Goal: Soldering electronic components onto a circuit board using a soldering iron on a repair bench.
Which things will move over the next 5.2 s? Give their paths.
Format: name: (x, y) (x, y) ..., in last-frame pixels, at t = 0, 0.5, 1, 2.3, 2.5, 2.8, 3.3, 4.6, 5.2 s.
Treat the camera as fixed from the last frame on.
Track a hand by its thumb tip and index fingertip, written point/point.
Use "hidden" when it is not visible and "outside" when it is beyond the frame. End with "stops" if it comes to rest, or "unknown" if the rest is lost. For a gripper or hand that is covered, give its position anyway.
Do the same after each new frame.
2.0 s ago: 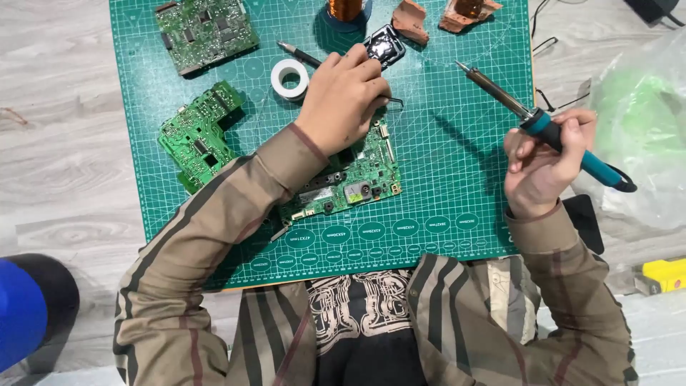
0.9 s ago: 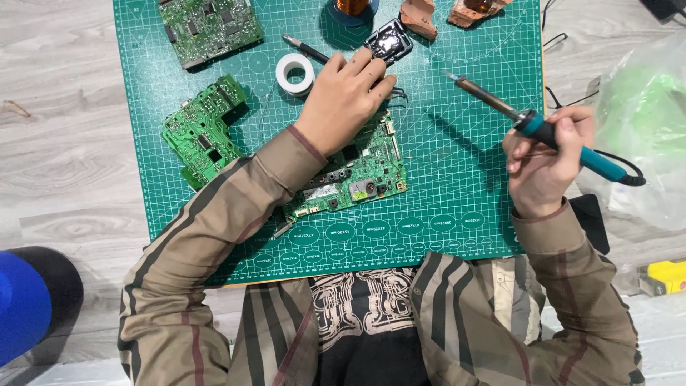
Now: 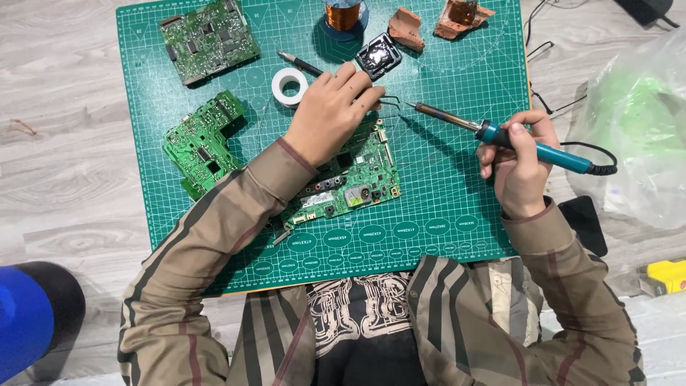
teal soldering iron: (497, 136) (498, 136) (511, 138) (500, 135) (502, 139) (497, 135) (510, 76) (530, 100) (474, 144)
curved metal tweezers: (386, 100) (387, 99) (343, 131) (349, 123) (349, 122) (350, 122) (348, 122) (338, 133) (324, 154)
left hand: (371, 95)/(378, 89) (374, 92)/(379, 88) (340, 136)/(336, 126) (340, 129)/(342, 118) (340, 125)/(341, 115) (341, 127)/(340, 118) (341, 128)/(340, 118) (336, 133)/(333, 124) (320, 156)/(321, 145)
right hand: (515, 124)/(510, 129) (515, 125)/(511, 130) (523, 126)/(519, 131) (508, 131)/(506, 129) (510, 138)/(509, 136) (505, 133)/(502, 132) (526, 66)/(521, 67) (545, 88)/(539, 97) (486, 134)/(477, 134)

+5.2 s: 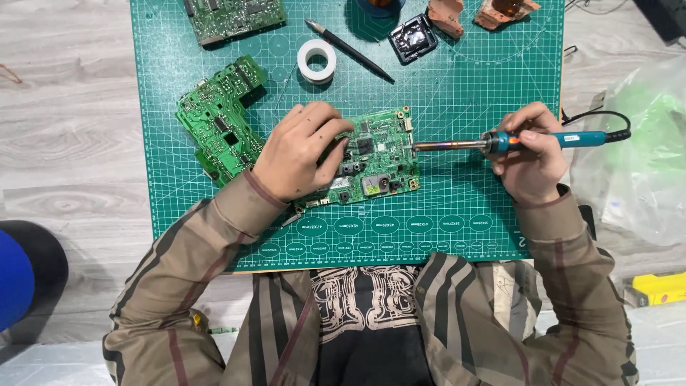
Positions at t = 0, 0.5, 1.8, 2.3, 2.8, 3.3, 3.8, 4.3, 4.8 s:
teal soldering iron: (507, 142) (515, 141) (529, 143) (528, 141) (536, 137) (545, 132) (546, 131) (537, 131) (518, 131)
rectangular green circuit board with ports: (357, 162) (357, 162) (363, 186) (368, 191) (356, 165) (350, 165) (350, 165) (367, 167) (384, 192)
L-shaped green circuit board: (220, 119) (220, 119) (231, 141) (248, 149) (250, 147) (249, 150) (218, 89) stops
curved metal tweezers: (352, 136) (362, 146) hidden hidden hidden hidden hidden hidden hidden
left hand: (346, 138)/(350, 126) (353, 146)/(356, 140) (343, 157)/(337, 142) (362, 179)/(372, 180) (347, 143)/(349, 139) (287, 172)/(241, 94) (241, 109)/(227, 63) (360, 224)/(365, 213) (359, 153)/(364, 150)
right hand: (522, 133)/(511, 132) (517, 113)/(527, 138) (541, 115)/(543, 131) (542, 112)/(543, 130) (551, 109)/(551, 123) (562, 107)/(561, 124) (561, 106)/(559, 123) (549, 104)/(551, 123) (530, 105)/(531, 122)

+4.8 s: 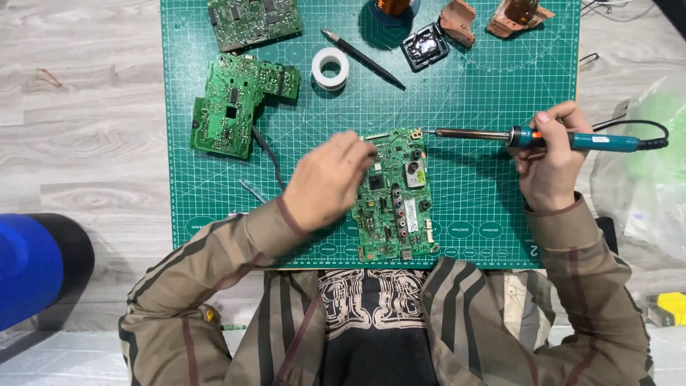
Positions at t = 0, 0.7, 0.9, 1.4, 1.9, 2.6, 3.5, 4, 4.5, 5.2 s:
teal soldering iron: (530, 137) (497, 133) (506, 120) (513, 117) (517, 113) (514, 115) (517, 117) (508, 120) (503, 122) (492, 127)
rectangular green circuit board with ports: (392, 196) (392, 196) (392, 196) (392, 196) (392, 196) (392, 196) (376, 186) (370, 187) (357, 193) (354, 193)
curved metal tweezers: hidden (374, 145) (375, 144) (377, 144) (377, 144) hidden (351, 131) (348, 134) (359, 132) (376, 156)
left hand: (368, 157)/(373, 154) (357, 145)/(367, 143) (354, 141)/(364, 146) (363, 140)/(365, 143) (365, 144)/(369, 143) (368, 132)/(365, 143) (365, 181)/(340, 136) (359, 176)/(341, 119) (354, 180)/(365, 116) (368, 150)/(377, 142)
right hand: (541, 112)/(543, 128) (498, 107)/(511, 126) (508, 101)/(515, 105) (522, 96)/(526, 106) (529, 90)/(530, 103) (525, 95)/(527, 103) (529, 94)/(530, 104) (516, 99)/(519, 106) (514, 98)/(509, 110) (494, 105)/(495, 118)

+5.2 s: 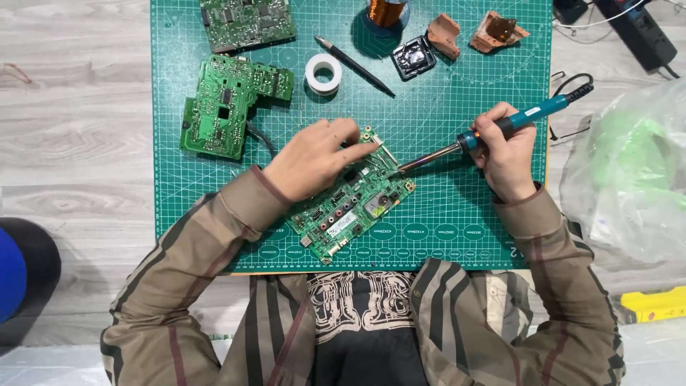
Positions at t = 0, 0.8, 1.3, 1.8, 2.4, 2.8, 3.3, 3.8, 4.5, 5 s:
left hand: (362, 154)/(371, 147) (367, 155)/(360, 155) (365, 155)/(359, 156) (368, 157)/(361, 157) (366, 154)/(362, 156) (369, 152)/(366, 157) stops

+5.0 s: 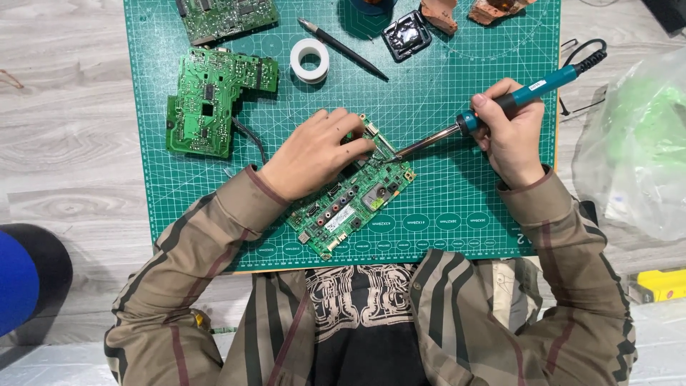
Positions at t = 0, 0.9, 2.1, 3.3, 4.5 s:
left hand: (365, 150)/(362, 148) (362, 137)/(365, 150) (375, 145)/(367, 149) (381, 146)/(366, 146) (382, 149)/(364, 145)

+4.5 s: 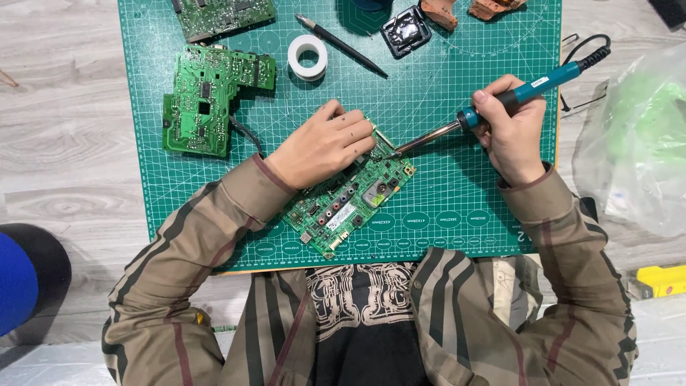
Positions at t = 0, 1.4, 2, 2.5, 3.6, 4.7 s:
left hand: (381, 147)/(363, 143) (366, 134)/(366, 142) (368, 134)/(368, 142) (367, 136)/(366, 142) (380, 141)/(365, 144) (380, 141)/(365, 145)

